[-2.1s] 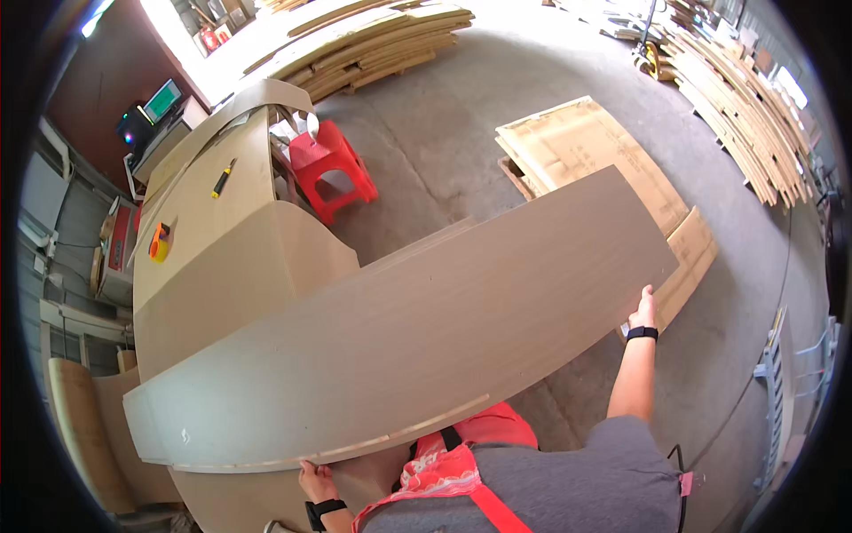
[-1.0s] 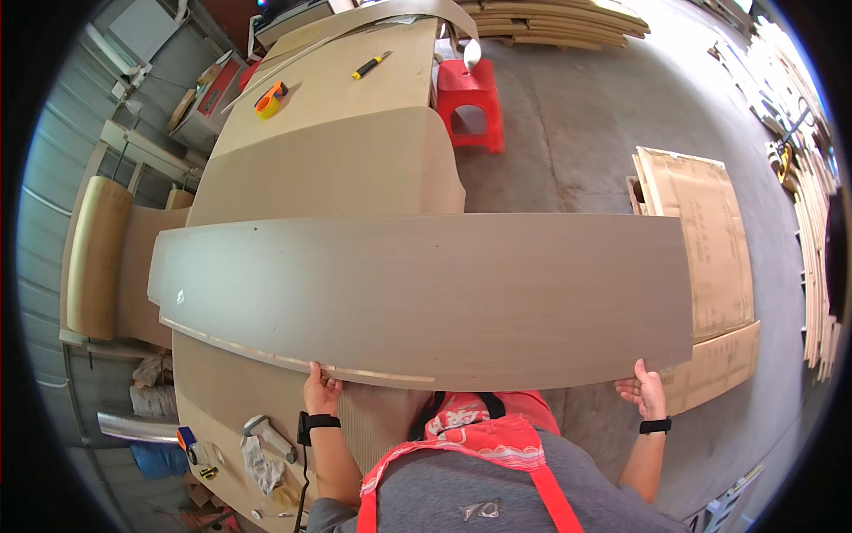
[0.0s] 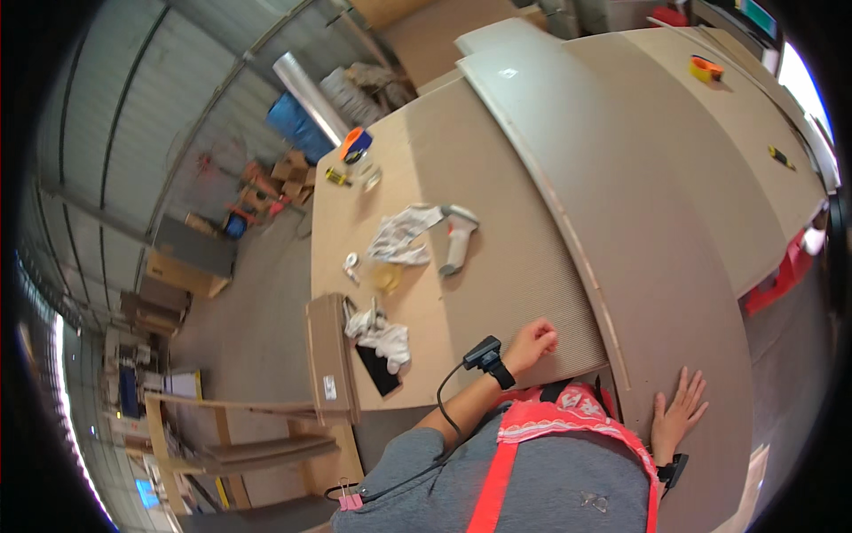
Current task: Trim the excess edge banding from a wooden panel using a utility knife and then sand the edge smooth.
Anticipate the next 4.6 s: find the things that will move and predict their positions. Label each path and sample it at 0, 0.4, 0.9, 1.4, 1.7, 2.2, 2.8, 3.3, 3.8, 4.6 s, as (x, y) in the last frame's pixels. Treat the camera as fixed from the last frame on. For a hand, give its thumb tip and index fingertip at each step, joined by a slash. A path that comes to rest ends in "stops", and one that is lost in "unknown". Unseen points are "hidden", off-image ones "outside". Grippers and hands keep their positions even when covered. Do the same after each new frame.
long grey-brown wooden panel: (636, 247) (636, 247) (636, 247) (636, 247) (636, 247) (636, 247) (636, 247) (636, 247) (636, 247) (694, 411)
left hand: (554, 334)/(553, 336) (453, 343)/(450, 337) (510, 363)/(502, 320) (502, 354)/(493, 314) (497, 348)/(489, 310) (497, 343)/(492, 308) (501, 345)/(494, 310) (508, 345)/(499, 310) (503, 391)/(504, 356) (541, 486)/(549, 479)
right hand: (660, 400)/(686, 371) (683, 373)/(705, 347) (713, 345)/(737, 330) (735, 383)/(752, 378) (739, 444)/(751, 445) (739, 474)/(747, 478) (736, 472)/(749, 466) (725, 466)/(741, 461) outside outside

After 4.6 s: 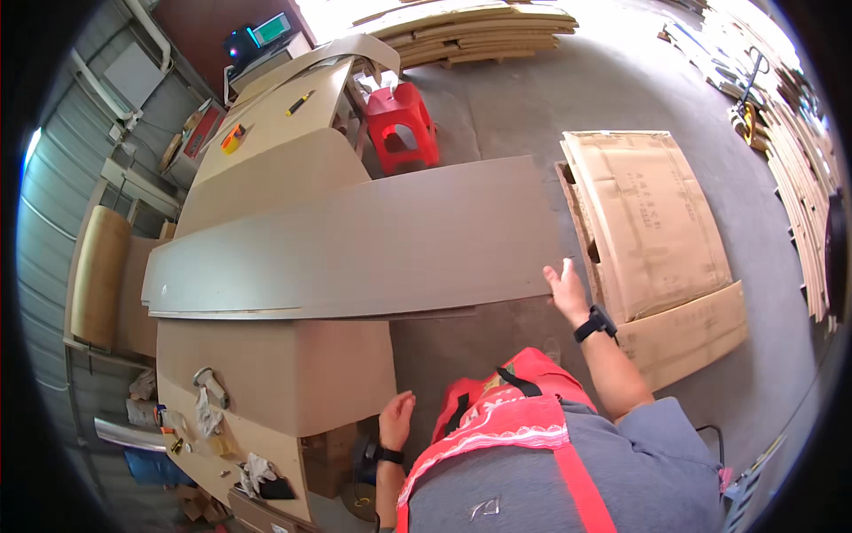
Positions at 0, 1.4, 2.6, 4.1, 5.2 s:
long grey-brown wooden panel: (333, 251) (349, 309) (355, 320) stops
yellow and black utility knife: (298, 103) (298, 103) (298, 103) (303, 113) (286, 161)
left hand: (409, 401)/(410, 393) (514, 313)/(520, 309) (522, 181)/(490, 183) (467, 166)/(450, 187) (460, 130)/(464, 146)
right hand: (546, 267)/(563, 261) (517, 166)/(519, 173) (511, 136)/(510, 142) (292, 119)/(297, 119) (285, 162)/(281, 176)

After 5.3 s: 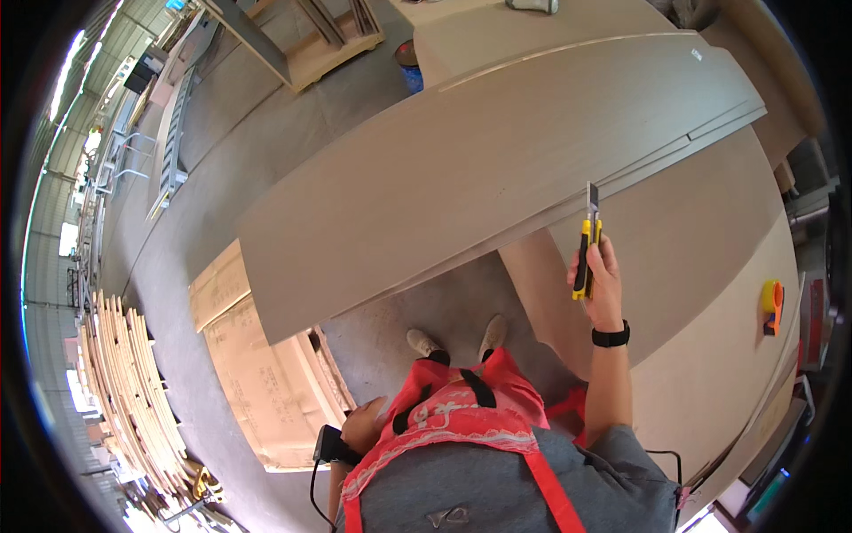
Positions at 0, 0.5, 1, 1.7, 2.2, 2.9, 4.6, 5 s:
yellow and black utility knife: (587, 248) (554, 228) (483, 255) (382, 293) (295, 388) (311, 416) (304, 335) (295, 342)
left hand: (388, 417)/(383, 398) (374, 404)/(373, 383) (356, 411)/(356, 397) (345, 409)/(342, 391) (334, 383)/(337, 367) (323, 360)/(327, 358) (315, 385)/(324, 382) (290, 398)/(297, 396)
right hand: (592, 247)/(586, 240) (570, 233)/(565, 191) (381, 334)/(350, 306) (455, 293)/(437, 257) (353, 380)/(351, 369) (371, 385)/(365, 393) (366, 302)/(375, 312) (358, 300)/(367, 314)

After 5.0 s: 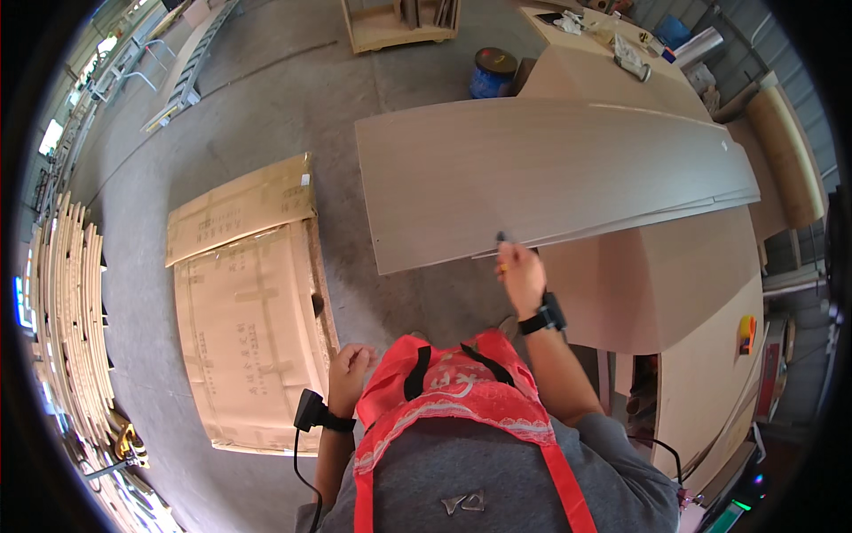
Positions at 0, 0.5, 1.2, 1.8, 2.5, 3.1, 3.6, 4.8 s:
yellow and black utility knife: (503, 253) (538, 248) (459, 270) (433, 284) (403, 286) (392, 295) (543, 250) (451, 328)
left hand: (366, 350)/(372, 349) (366, 335)/(373, 335) (359, 286)/(366, 290) (289, 270)/(296, 273) (316, 274)/(319, 277) (381, 292)/(380, 290) (350, 269)/(351, 278) (375, 281)/(404, 271)
right hand: (507, 242)/(503, 260) (538, 237)/(531, 254) (469, 263)/(469, 280) (436, 273)/(431, 292) (400, 284)/(404, 297) (398, 295)/(396, 297) (545, 252)/(546, 260) (450, 317)/(443, 325)

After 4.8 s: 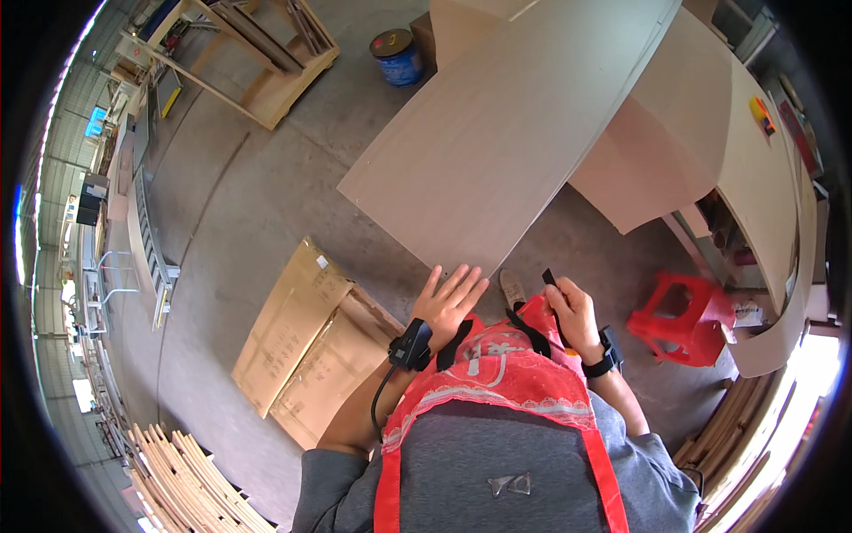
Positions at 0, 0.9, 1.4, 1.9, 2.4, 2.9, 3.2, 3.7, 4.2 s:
yellow and black utility knife: (556, 296) (498, 275) (509, 260) (493, 282) (493, 296) (515, 297) (534, 298) (550, 306) (546, 293)
left hand: (465, 306)/(485, 280) (460, 339)/(464, 321) (458, 336)/(466, 319) (454, 337)/(460, 321) (451, 322)/(450, 314) (479, 290)/(485, 295) (480, 287)/(484, 284) (483, 284)/(483, 278) (470, 301)/(473, 283)
right hand: (550, 288)/(547, 298) (503, 263)/(510, 281) (504, 262)/(508, 281) (495, 276)/(503, 291) (493, 298)/(500, 311) (515, 292)/(517, 307) (529, 290)/(529, 306) (541, 266)/(537, 290) (531, 277)/(531, 279)

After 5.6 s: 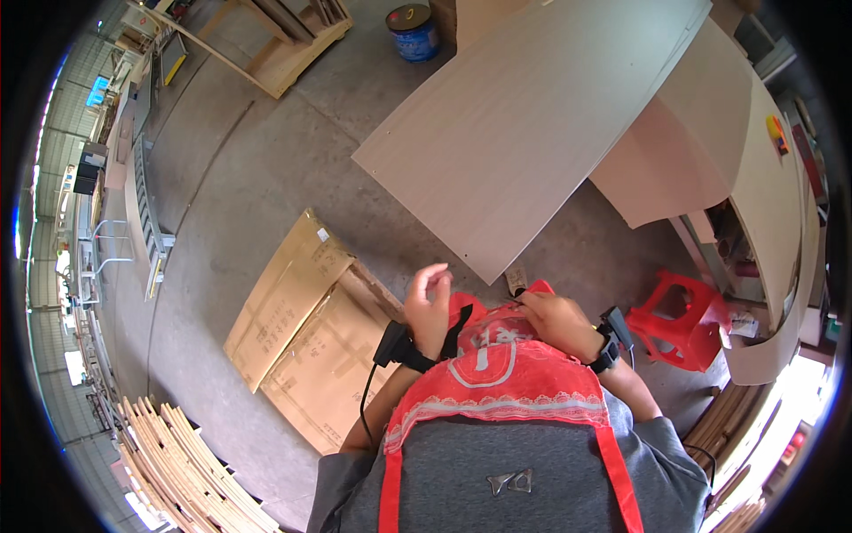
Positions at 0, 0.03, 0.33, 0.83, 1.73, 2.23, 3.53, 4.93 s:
yellow and black utility knife: (530, 305) (530, 304) (578, 293) (565, 288) (554, 296) (546, 287) (520, 344) (309, 137)
left hand: (449, 279)/(443, 263) (451, 276)/(441, 255) (491, 290)/(514, 264) (471, 328)/(483, 309) (483, 287)/(506, 263) (468, 308)/(479, 294) (482, 319)/(485, 302) (329, 187)/(336, 185)
right hand: (522, 314)/(526, 308) (527, 311)/(532, 306) (573, 288)/(565, 292) (531, 262)/(538, 262) (550, 292)/(551, 295) (528, 278)/(527, 273) (501, 316)/(493, 330) (316, 108)/(305, 121)

